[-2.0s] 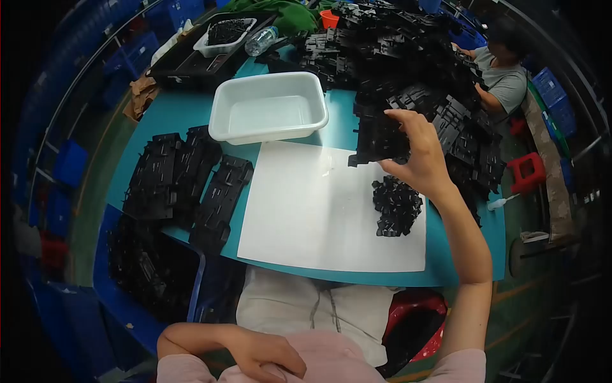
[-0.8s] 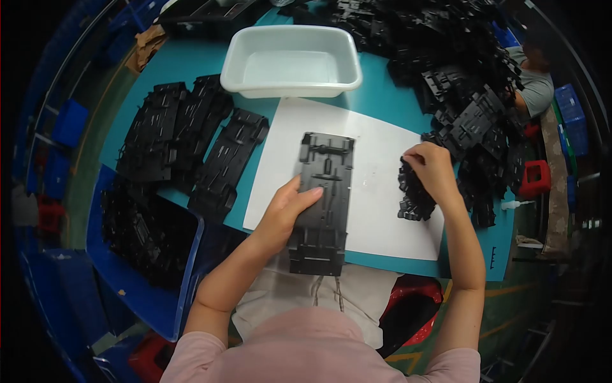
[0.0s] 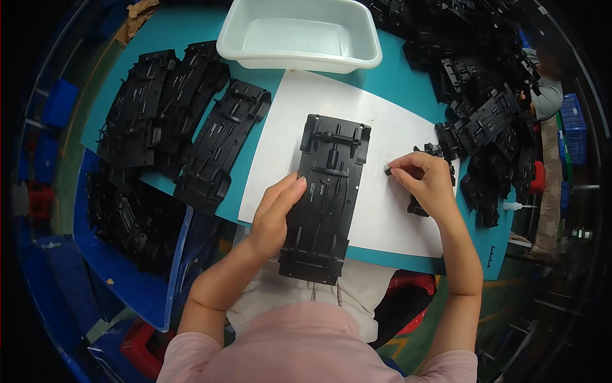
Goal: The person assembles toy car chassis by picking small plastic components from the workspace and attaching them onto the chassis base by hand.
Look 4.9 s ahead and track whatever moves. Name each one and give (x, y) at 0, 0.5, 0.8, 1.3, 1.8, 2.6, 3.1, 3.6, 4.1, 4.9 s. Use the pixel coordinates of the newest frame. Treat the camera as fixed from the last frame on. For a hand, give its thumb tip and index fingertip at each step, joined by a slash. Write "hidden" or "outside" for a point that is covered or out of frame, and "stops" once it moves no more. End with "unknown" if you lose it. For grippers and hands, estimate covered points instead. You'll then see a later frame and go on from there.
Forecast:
black toy car chassis: (325, 198) (326, 198) (329, 197) (331, 203) stops
small black plastic component: (388, 171) (384, 173) (389, 173) (377, 171) (373, 174) (369, 177) (374, 179) (376, 180) (374, 179) (372, 176)
small black plastic component: hidden hidden hidden hidden hidden hidden hidden hidden (429, 146) (392, 171)
left hand: (298, 180)/(327, 183) (300, 182)/(328, 185) (308, 183)/(331, 191) (317, 183)/(335, 196) (317, 185)/(338, 193) (317, 183)/(338, 193) (318, 184)/(336, 201) (317, 185)/(332, 203) (316, 183)/(327, 206) (309, 183)/(331, 195)
right hand: (395, 172)/(393, 166) (391, 180)/(391, 175) (399, 176)/(395, 171) (387, 173)/(383, 165) (385, 177)/(381, 169) (382, 181)/(379, 175) (379, 189)/(378, 165) (430, 146)/(431, 140) (442, 145)/(438, 137) (399, 174)/(399, 170)

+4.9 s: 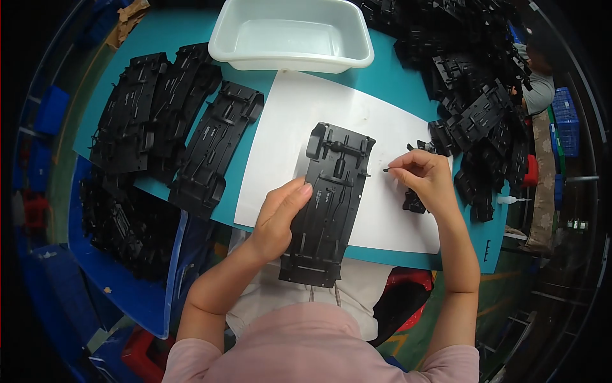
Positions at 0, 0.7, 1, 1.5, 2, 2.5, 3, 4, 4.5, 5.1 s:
black toy car chassis: (327, 204) (327, 203) (327, 203) (328, 203) (331, 203) (330, 209) (329, 210) (331, 213) (154, 106) (142, 103)
small black plastic component: (386, 169) (380, 172) (378, 173) (376, 177) (396, 171) (338, 160) (336, 161) (332, 165) hidden hidden
left hand: (304, 184)/(327, 195) (304, 184)/(322, 202) (305, 184)/(327, 197) (307, 185)/(327, 198) (318, 186)/(336, 196) (322, 187)/(335, 199) (322, 189)/(335, 201) (326, 195)/(330, 205) (134, 76)/(144, 76) (110, 78)/(108, 68)
right hand: (393, 172)/(393, 168) (389, 173)/(387, 170) (387, 173)/(385, 170) (384, 183)/(383, 177) (403, 167)/(402, 165) (352, 167)/(346, 159) (347, 167)/(345, 160) (344, 174)/(340, 164) (483, 142)/(479, 120) (481, 130)/(468, 108)

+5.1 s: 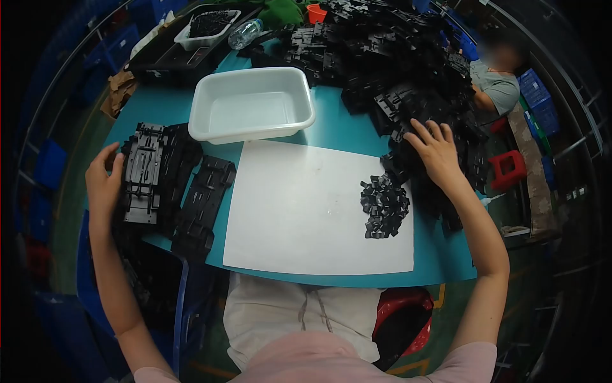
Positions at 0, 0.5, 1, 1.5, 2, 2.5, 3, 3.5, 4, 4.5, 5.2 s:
black toy car chassis: (421, 146) (307, 224) (292, 222) (284, 222) (273, 250) (293, 269) (272, 240) stops
small black plastic component: hidden hidden (365, 207) (362, 207) (355, 251) (357, 220) (349, 211) (342, 210) stops
left hand: (117, 153)/(114, 144) (290, 212)/(320, 206) (271, 219)/(303, 212) (272, 223)/(301, 212) (316, 287)/(290, 225) (306, 286)/(316, 245) (282, 248)/(282, 212) (283, 250)/(285, 211) (284, 251)/(287, 212) (284, 251)/(288, 212) (271, 234)/(289, 212)
right hand: (428, 149)/(410, 133) (354, 243)/(308, 242) (370, 212)/(369, 202) (368, 210)/(366, 204) (357, 255)/(357, 251) (360, 220)/(357, 214) (352, 213)/(347, 205) (346, 206)/(346, 206) (341, 207)/(343, 206) (341, 210)/(341, 207) (344, 211)/(345, 210)

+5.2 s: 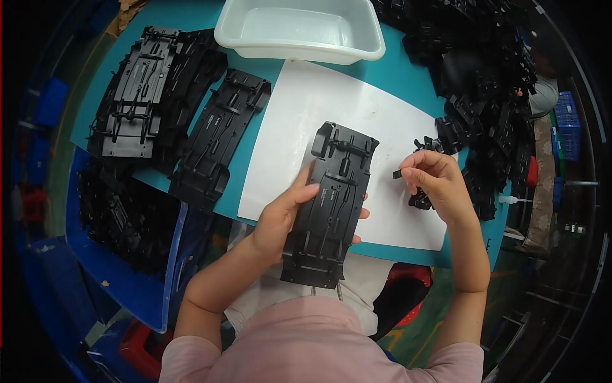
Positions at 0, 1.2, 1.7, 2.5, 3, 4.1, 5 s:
small black plastic component: (397, 174) (374, 178) (372, 179) stops
right hand: (403, 172)/(403, 171) (386, 180)/(380, 174) (383, 181)/(380, 176) (380, 187)/(376, 175) (377, 193)/(376, 180) (439, 144)/(440, 138) (442, 147)/(437, 135)

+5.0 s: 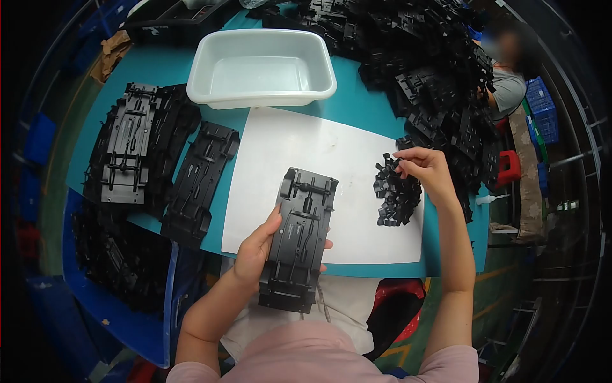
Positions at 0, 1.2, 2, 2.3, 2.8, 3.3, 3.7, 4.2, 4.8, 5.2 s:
small black plastic component: (397, 162) (354, 190) (348, 195) (351, 193) (351, 190) (350, 192) (350, 194) (356, 197) (305, 195) (304, 197)
right hand: (401, 166)/(395, 156) (360, 189)/(358, 186) (356, 200)/(355, 196) (360, 197)/(359, 192) (359, 190)/(358, 186) (359, 193)/(357, 190) (359, 197)/(358, 192) (360, 194)/(360, 192) (316, 201)/(310, 193) (315, 201)/(310, 195)

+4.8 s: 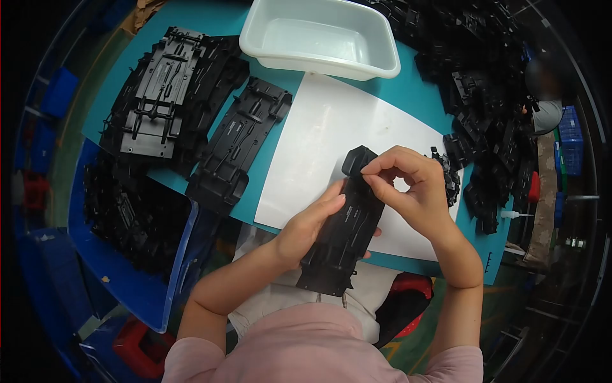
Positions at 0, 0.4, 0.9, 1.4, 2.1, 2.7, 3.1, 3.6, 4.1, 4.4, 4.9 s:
black toy car chassis: (344, 222) (345, 222) (346, 222) (346, 222) (134, 78) (155, 85) stops
black toy car chassis: hidden hidden hidden hidden (477, 147) (524, 150) (364, 127) (353, 200) (344, 205) stops
small black plastic component: hidden hidden hidden hidden hidden hidden hidden (424, 187) (417, 182) (405, 179) (397, 177)
left hand: (344, 191)/(366, 182) (344, 192)/(367, 185) (349, 195)/(370, 183) (349, 196)/(369, 189) (109, 43)/(127, 39) (292, 158)/(294, 69) (404, 156)/(400, 97) (362, 210)/(380, 180) (346, 215)/(371, 185) (347, 219)/(372, 187) (350, 223)/(375, 187)
right hand: (372, 182)/(368, 173) (370, 183)/(368, 175) (367, 183)/(367, 176) (368, 183)/(367, 175) (475, 169)/(462, 129) (518, 180)/(546, 115) (467, 182)/(483, 131) (425, 192)/(428, 185) (420, 182)/(419, 179) (410, 179)/(409, 176) (404, 178)/(403, 176)

